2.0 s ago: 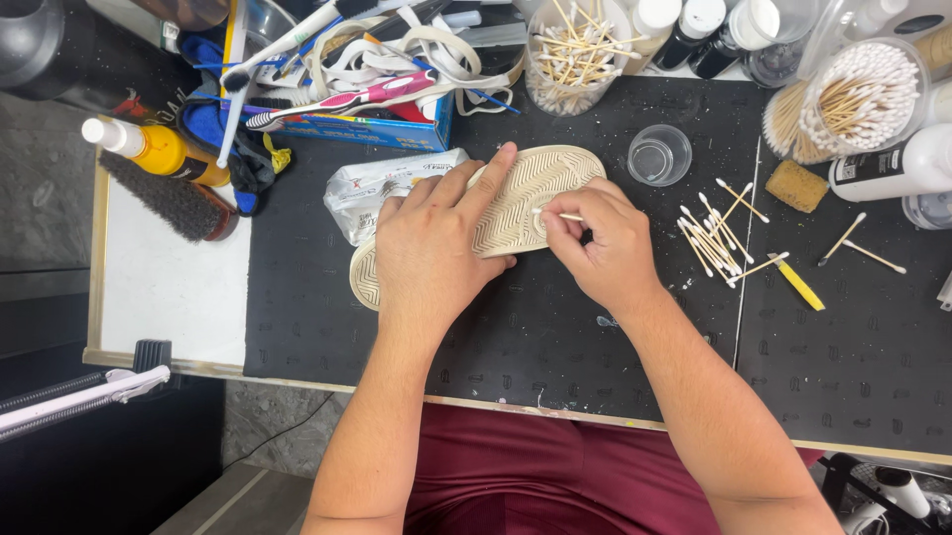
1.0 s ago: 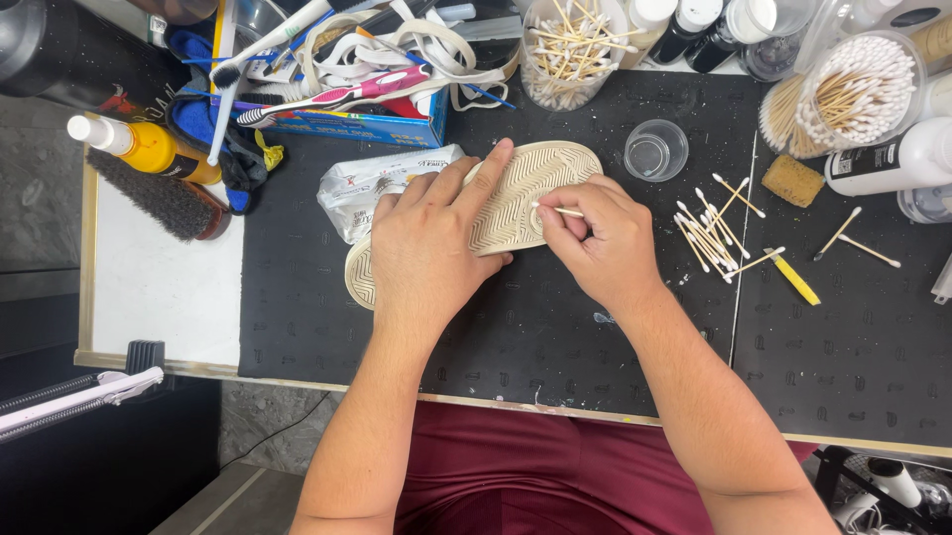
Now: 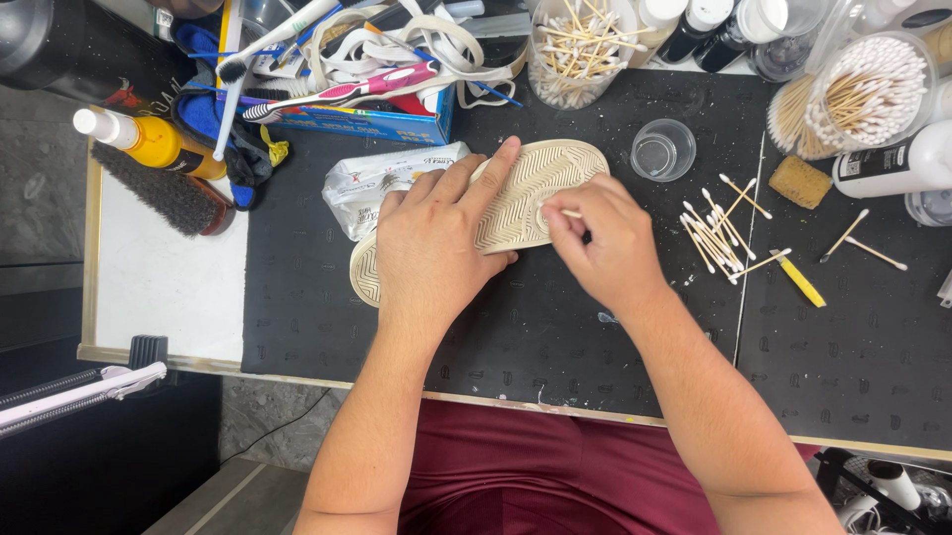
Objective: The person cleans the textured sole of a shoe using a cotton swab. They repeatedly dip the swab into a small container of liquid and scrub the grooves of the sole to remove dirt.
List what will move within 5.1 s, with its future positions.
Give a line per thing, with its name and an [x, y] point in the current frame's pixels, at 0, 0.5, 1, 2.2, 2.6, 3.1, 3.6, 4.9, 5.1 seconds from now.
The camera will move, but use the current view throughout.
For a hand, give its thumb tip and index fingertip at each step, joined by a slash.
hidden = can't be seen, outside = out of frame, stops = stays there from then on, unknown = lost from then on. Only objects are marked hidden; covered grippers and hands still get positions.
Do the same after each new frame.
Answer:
shoe with cream textured sole: [479, 220] [479, 219] [477, 221] [481, 219] [483, 225] [483, 229] [500, 233] [499, 223] [501, 222]
wooden cotton swab: [745, 196] [745, 196] [745, 196] [745, 196] [745, 196] [745, 196] [776, 199] [687, 150] [672, 138]
left hand: [508, 267]/[513, 138] [508, 268]/[515, 136] [507, 268]/[513, 138] [509, 265]/[518, 140] [510, 266]/[520, 141] [507, 275]/[504, 144] [511, 289]/[532, 174] [546, 288]/[556, 153] [547, 284]/[556, 151]
right hand: [550, 209]/[554, 205] [551, 209]/[556, 204] [547, 208]/[553, 204] [548, 225]/[556, 218] [606, 49]/outside [768, 216]/[780, 189] [775, 216]/[802, 170] [693, 149]/[693, 135] [679, 138]/[679, 127]

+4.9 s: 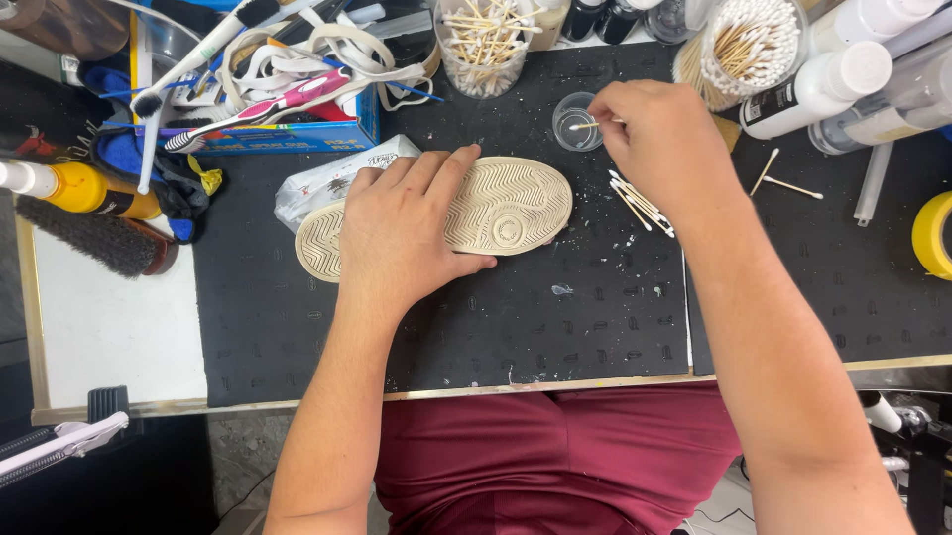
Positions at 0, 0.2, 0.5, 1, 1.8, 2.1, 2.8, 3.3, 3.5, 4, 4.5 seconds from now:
wooden cotton swab: [598, 123] [585, 116] [581, 119] [569, 200] [589, 183] [596, 122] [556, 191] [551, 195] [545, 192] [551, 197] [550, 201]
right hand: [602, 121]/[599, 109] [591, 114]/[587, 104] [586, 118]/[583, 105] [573, 201]/[561, 199] [568, 186]/[573, 179] [588, 121]/[598, 122] [545, 206]/[544, 196] [538, 208]/[540, 201] [536, 206]/[539, 197] [537, 212]/[540, 203] [537, 213]/[541, 206]

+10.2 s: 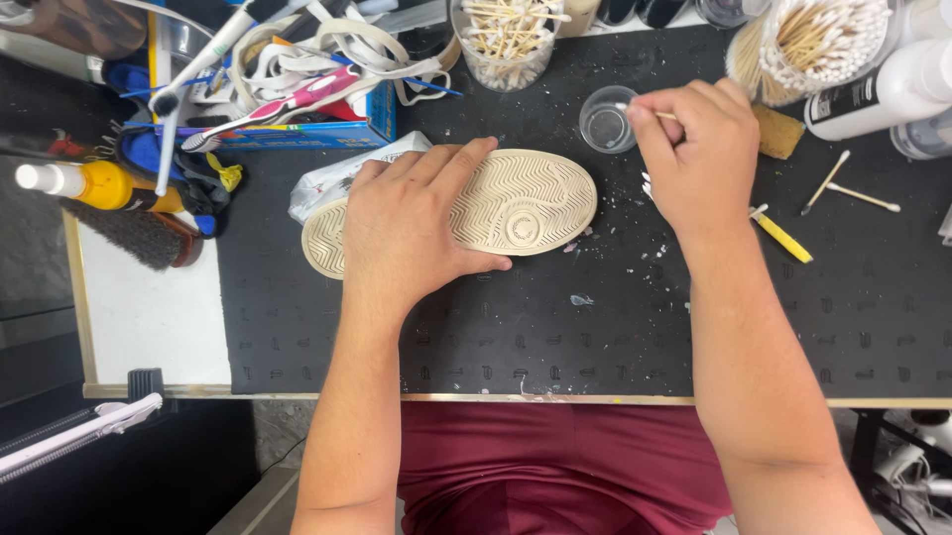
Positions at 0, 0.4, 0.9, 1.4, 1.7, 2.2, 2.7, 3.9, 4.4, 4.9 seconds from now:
wooden cotton swab: [652, 111] [617, 116] [583, 189] [578, 194] [581, 197] [572, 195] [574, 194] [626, 111] [593, 183] [574, 203]
right hand: [627, 118]/[630, 118] [607, 118]/[610, 118] [568, 202]/[568, 193] [559, 210]/[563, 200] [562, 213]/[567, 203] [557, 210]/[560, 199] [560, 210]/[563, 198] [613, 114]/[625, 119] [576, 186]/[579, 184] [556, 216]/[560, 207]

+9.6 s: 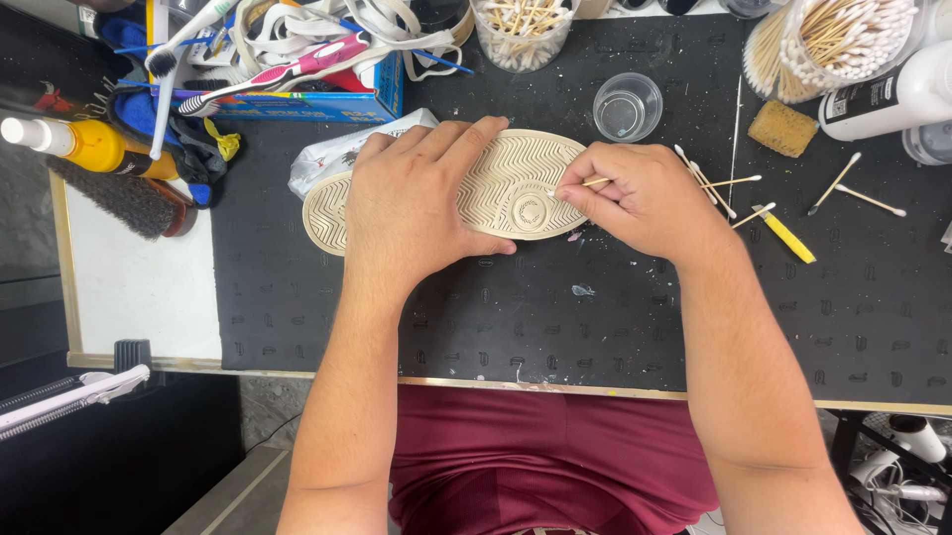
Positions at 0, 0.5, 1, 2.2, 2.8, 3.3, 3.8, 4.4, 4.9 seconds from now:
wooden cotton swab: [583, 184] [584, 185] [581, 185] [590, 191] [589, 191] [589, 197] [584, 194] [677, 103] [654, 100]
right hand: [567, 199]/[573, 189] [567, 200]/[572, 191] [565, 200]/[570, 190] [571, 204]/[576, 194] [571, 200]/[576, 192] [569, 203]/[574, 196] [567, 205]/[572, 198] [662, 94]/[670, 103] [635, 96]/[642, 104]

